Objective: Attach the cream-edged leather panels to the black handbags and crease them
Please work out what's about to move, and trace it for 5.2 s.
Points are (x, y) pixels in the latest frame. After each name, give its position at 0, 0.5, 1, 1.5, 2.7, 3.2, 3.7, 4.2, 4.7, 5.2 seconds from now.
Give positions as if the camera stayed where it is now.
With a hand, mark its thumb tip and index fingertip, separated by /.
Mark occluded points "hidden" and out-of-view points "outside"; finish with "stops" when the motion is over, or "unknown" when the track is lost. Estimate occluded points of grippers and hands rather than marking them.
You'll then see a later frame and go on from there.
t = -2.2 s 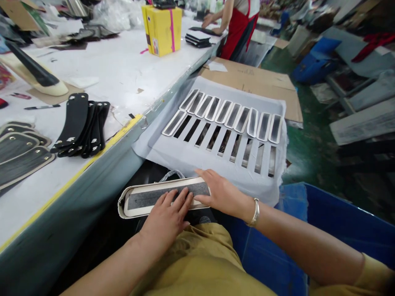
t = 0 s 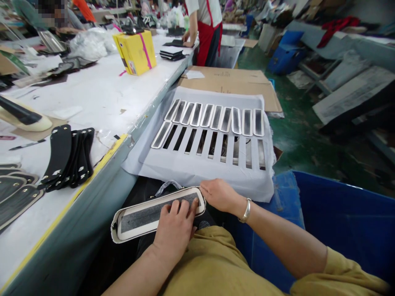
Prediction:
cream-edged leather panel: (160, 214) (160, 218) (157, 220) (159, 216) (161, 213) (159, 213) (160, 211) (156, 216) (154, 217) (153, 219)
black handbag: (162, 233) (160, 237) (163, 241) (164, 239) (161, 235) (161, 236) (165, 232) (162, 235) (159, 237) (158, 237)
left hand: (194, 227)/(197, 200) (197, 230)/(199, 203) (191, 227)/(198, 205) (186, 224)/(189, 201) (183, 224)/(187, 206) (152, 242)/(146, 221) (149, 239)/(141, 230) (193, 236)/(192, 207) (192, 229)/(196, 208) (191, 231)/(196, 209)
right hand: (200, 188)/(204, 194) (201, 189)/(205, 194) (206, 198)/(201, 198) (206, 213)/(195, 209) (195, 222)/(189, 209) (186, 227)/(184, 213) (188, 226)/(184, 213) (198, 223)/(193, 211) (194, 210)/(206, 220) (200, 208)/(206, 220)

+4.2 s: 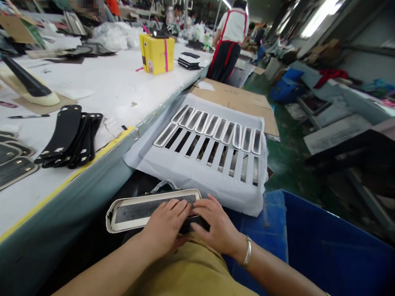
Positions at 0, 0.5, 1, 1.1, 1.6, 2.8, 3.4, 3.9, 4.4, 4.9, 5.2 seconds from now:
black handbag: (160, 229) (156, 231) (154, 231) (155, 231) (157, 226) (163, 223) (155, 224) stops
left hand: (189, 235)/(192, 207) (189, 228)/(195, 209) (187, 230)/(194, 210) (188, 230)/(194, 210) (189, 215)/(197, 207) (191, 216)/(199, 208) (184, 213)/(196, 207) (186, 214)/(196, 207) (187, 221)/(196, 208) stops
right hand: (197, 223)/(194, 210) (194, 210)/(203, 222) (199, 210)/(203, 222) (200, 210)/(204, 222) (203, 196)/(209, 208) (203, 198)/(208, 206) (204, 200)/(207, 209) (203, 198)/(207, 208) (205, 200)/(205, 208) (195, 198)/(195, 205) (199, 189)/(207, 197)

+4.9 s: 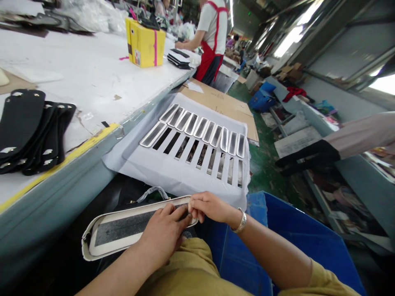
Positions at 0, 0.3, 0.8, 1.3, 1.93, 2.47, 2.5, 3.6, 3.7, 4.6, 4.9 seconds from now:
cream-edged leather panel: (143, 225) (142, 224) (142, 225) (142, 224) (140, 225) (140, 225) (140, 224) (140, 224) (137, 224) (150, 219) (152, 218)
left hand: (182, 237)/(194, 218) (182, 235)/(193, 218) (181, 237)/(192, 218) (182, 239)/(192, 217) (179, 235)/(190, 218) (182, 233)/(191, 218) (182, 233)/(191, 218) (181, 231)/(191, 216) (182, 231)/(190, 215) (65, 232)/(61, 243) (92, 234)/(84, 254)
right hand: (192, 207)/(192, 214) (196, 197)/(204, 205) (201, 211)/(202, 215) (200, 208)/(199, 214) (199, 211)/(198, 216) (198, 205)/(196, 209) (198, 205)/(196, 208) (186, 207)/(195, 208) stops

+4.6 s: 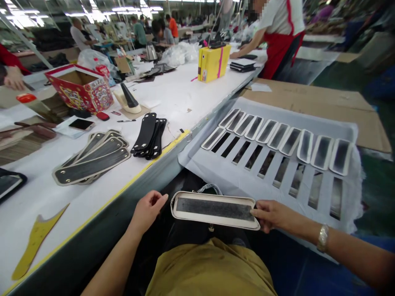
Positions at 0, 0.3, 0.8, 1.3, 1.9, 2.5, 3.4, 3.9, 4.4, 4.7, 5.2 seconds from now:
black handbag: (209, 231) (212, 229) (214, 228) (216, 228) (216, 227) (218, 227) (217, 226) (216, 225) (214, 225) (214, 224) (210, 224)
left hand: (169, 196)/(165, 202) (178, 204)/(173, 216) (177, 206)/(173, 211) (181, 199)/(177, 205) (175, 201)/(172, 207) (176, 201)/(174, 206) (176, 198)/(175, 204) (178, 196)/(178, 203) (179, 199)/(174, 206) stops

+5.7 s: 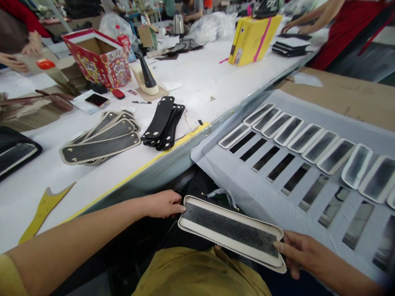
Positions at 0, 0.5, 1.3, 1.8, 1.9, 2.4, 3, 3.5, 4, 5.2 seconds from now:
black handbag: (213, 244) (220, 242) (220, 268) (221, 266) (220, 268) (222, 271) (222, 265) (221, 266) stops
left hand: (190, 211)/(177, 213) (192, 210)/(179, 211) (192, 222)/(182, 219) (189, 214)/(174, 212) (189, 215)/(173, 214) (185, 219)/(173, 216) (190, 218)/(178, 211) (225, 219)/(223, 212) (223, 220)/(224, 211) (201, 210)/(211, 209)
right hand: (272, 242)/(281, 257) (275, 243)/(280, 254) (277, 253)/(292, 263) (279, 252)/(294, 262) (281, 254)/(294, 264) (289, 262)/(295, 267) (286, 255)/(295, 257) (242, 227)/(239, 222) (240, 223)/(234, 222) (241, 223)/(235, 222)

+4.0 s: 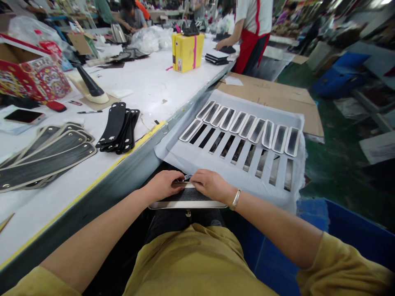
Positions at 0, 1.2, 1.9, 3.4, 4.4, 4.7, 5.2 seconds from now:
left hand: (182, 187)/(183, 181) (165, 186)/(174, 184) (176, 185)/(185, 181) (180, 184)/(186, 182) (180, 186)/(185, 185) (180, 186)/(186, 186) (183, 188)/(188, 185)
right hand: (194, 183)/(191, 185) (195, 184)/(192, 186) (196, 185)/(193, 184) (198, 182)/(194, 183) (198, 187)/(194, 186) stops

